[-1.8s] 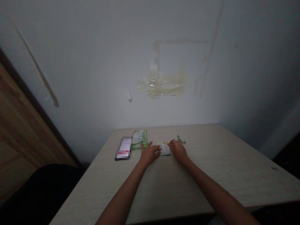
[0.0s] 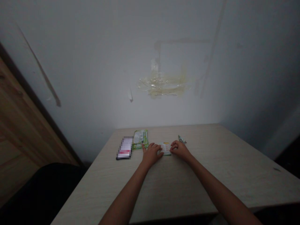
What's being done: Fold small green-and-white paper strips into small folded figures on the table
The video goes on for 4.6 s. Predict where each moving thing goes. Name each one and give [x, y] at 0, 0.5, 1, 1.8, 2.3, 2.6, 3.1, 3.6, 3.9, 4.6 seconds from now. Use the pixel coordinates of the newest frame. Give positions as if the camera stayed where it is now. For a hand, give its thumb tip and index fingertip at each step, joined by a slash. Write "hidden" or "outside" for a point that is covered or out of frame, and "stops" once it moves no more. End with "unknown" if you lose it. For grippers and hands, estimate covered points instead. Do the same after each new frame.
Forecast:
right hand: [172, 151]/[172, 147] [172, 155]/[172, 150] [172, 155]/[173, 150] [170, 151]/[172, 149] [169, 146]/[170, 145] [169, 145]/[170, 143] [168, 143]/[169, 142] [168, 143]/[170, 142] [169, 145]/[170, 144] [170, 152]/[171, 149]

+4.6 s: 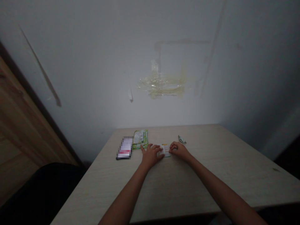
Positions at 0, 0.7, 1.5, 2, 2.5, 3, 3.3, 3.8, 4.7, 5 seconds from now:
right hand: [170, 152]/[171, 149] [171, 157]/[172, 153] [170, 151]/[171, 149] [168, 147]/[169, 145] [168, 143]/[168, 142] [168, 143]/[170, 142] [168, 145]/[169, 143] [169, 148]/[168, 146] [171, 156]/[171, 153] [171, 154]/[172, 152]

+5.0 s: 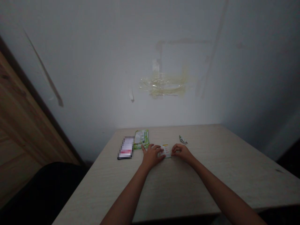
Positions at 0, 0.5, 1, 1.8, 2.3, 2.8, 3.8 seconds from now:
right hand: [172, 154]/[173, 152] [171, 152]/[172, 151] [170, 147]/[170, 146] [168, 143]/[169, 142] [169, 145]/[169, 143] [170, 146]/[169, 144] [173, 154]/[172, 153]

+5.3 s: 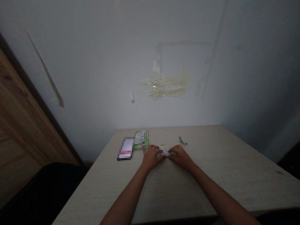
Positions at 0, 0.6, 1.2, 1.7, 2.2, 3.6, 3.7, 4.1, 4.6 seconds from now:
right hand: [171, 157]/[169, 152] [170, 153]/[168, 151] [175, 151]/[171, 145] [174, 153]/[172, 151] [171, 158]/[168, 152] [170, 155]/[168, 153] [170, 156]/[169, 153] [172, 151]/[171, 151] [173, 151]/[171, 147]

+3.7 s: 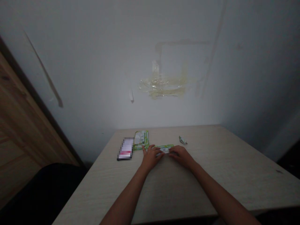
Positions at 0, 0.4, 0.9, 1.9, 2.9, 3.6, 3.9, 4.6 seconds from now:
left hand: [164, 154]/[163, 154] [164, 153]/[163, 151] [164, 152]/[163, 147] [163, 152]/[165, 151] [165, 154]/[166, 152] [166, 156]/[167, 156] stops
right hand: [170, 155]/[169, 152] [172, 150]/[171, 150] [173, 150]/[171, 146] [171, 152]/[169, 149] [170, 152]/[168, 151] [171, 152]/[168, 151] stops

